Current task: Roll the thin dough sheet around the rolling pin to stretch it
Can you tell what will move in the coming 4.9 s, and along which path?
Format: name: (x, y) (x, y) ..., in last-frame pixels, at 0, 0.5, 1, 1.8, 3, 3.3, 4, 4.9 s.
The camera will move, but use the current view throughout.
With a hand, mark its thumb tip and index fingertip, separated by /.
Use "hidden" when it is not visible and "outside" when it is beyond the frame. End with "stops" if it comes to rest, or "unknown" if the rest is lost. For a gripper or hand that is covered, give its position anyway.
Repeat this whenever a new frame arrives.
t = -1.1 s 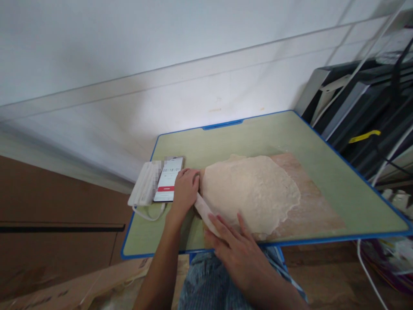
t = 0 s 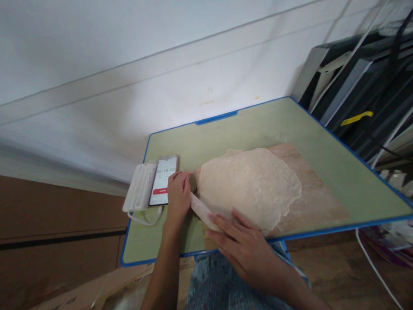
wooden rolling pin: (205, 213) (206, 212) (205, 213) (234, 222) (214, 194) (217, 196) (216, 197) (208, 183)
left hand: (185, 178)/(193, 173) (194, 174)/(197, 166) (186, 179)/(194, 174) (197, 217)/(201, 204) (209, 212)/(204, 194) (211, 213)/(207, 196) (211, 212)/(207, 193) (204, 204)/(202, 193)
right hand: (226, 245)/(205, 234) (223, 245)/(205, 233) (223, 245)/(206, 236) (272, 233)/(258, 222) (201, 166)/(200, 155) (212, 168)/(209, 159) (217, 172)/(213, 163) (255, 154)/(249, 142)

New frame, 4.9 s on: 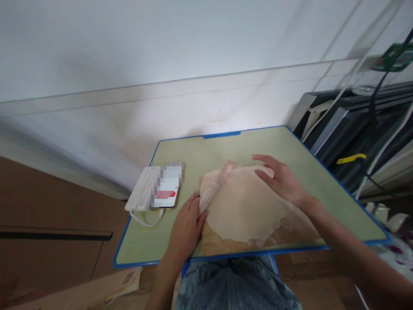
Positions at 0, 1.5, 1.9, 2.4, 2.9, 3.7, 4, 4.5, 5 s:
wooden rolling pin: (210, 192) (236, 204) (230, 204) (226, 203) (224, 202) (221, 201) (228, 203) (226, 201) (221, 200)
thin dough sheet: (247, 202) (260, 208) stops
left hand: (204, 212)/(203, 201) (218, 221)/(218, 217) (221, 219)/(220, 201) (222, 218)/(220, 198) (220, 214)/(219, 195) (220, 216)/(218, 196) (223, 219)/(224, 199) (221, 217)/(221, 198) (218, 214)/(218, 195)
right hand: (256, 170)/(251, 159) (264, 189)/(256, 177) (227, 176)/(224, 167) (223, 172)/(222, 167) (217, 173)/(215, 166) (210, 174)/(209, 164) (229, 179)/(219, 170) (221, 173)/(214, 166) (211, 170)/(206, 164)

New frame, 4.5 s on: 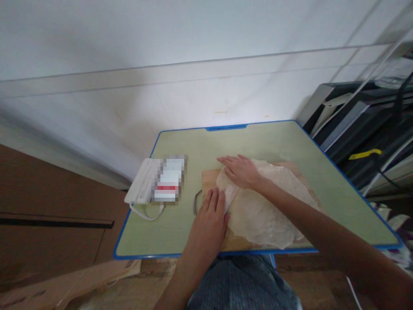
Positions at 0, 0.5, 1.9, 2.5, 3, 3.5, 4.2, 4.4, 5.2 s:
wooden rolling pin: (228, 196) (224, 195) (219, 195) (219, 195) (224, 195) (220, 194) (221, 194) (224, 194) (218, 195)
left hand: (224, 213)/(224, 193) (221, 210)/(221, 190) (216, 212)/(219, 190) (216, 211)/(217, 191) (218, 216)/(225, 193) (217, 215)/(221, 191) (217, 218)/(224, 190) (217, 220)/(228, 192) (220, 216)/(225, 189)
right hand: (225, 168)/(217, 160) (214, 164)/(209, 157) (206, 163)/(205, 154) (209, 162)/(208, 151) (221, 163)/(216, 155) (213, 161)/(210, 154) (215, 159)/(210, 153) (221, 160)/(213, 153) (205, 162)/(207, 156)

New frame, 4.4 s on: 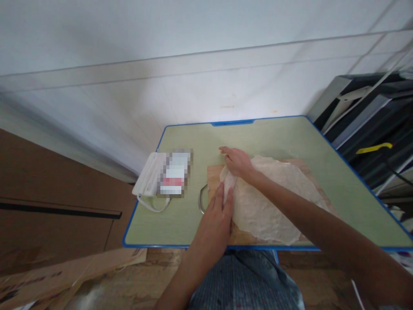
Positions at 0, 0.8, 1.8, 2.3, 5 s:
wooden rolling pin: (228, 189) (223, 190) stops
right hand: (226, 155)/(218, 148) (210, 157)/(212, 151) (206, 160)/(207, 153) (201, 160)/(203, 153) unknown

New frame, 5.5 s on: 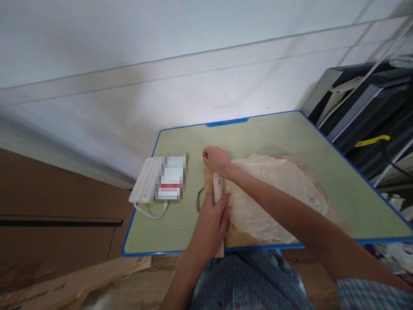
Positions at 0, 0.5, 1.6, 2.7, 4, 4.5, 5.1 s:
right hand: (201, 161)/(203, 156) (209, 161)/(211, 155) (196, 162)/(197, 156) (198, 165)/(199, 157) unknown

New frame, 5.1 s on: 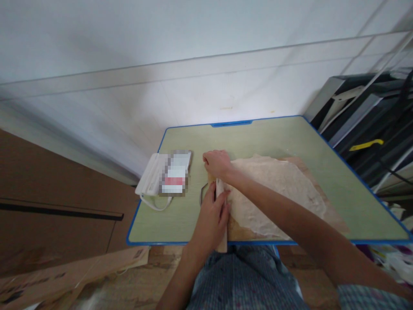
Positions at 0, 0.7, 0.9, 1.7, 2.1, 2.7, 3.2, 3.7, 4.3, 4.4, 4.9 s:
wooden rolling pin: (220, 194) (226, 194) (222, 195) (226, 195) (226, 196) (225, 195) (229, 195) (223, 194) (224, 193) (230, 193) (237, 204)
left hand: (226, 204)/(232, 194) (234, 209)/(238, 189) (230, 204)/(234, 190) (232, 206)/(237, 192) (231, 206)/(237, 192) (228, 207)/(233, 187) (231, 208)/(239, 190) (227, 205)/(235, 185) (227, 207)/(233, 180) (224, 210)/(233, 183) (217, 207)/(218, 188)
right hand: (202, 166)/(204, 159) (213, 167)/(214, 161) (204, 167)/(205, 160) unknown

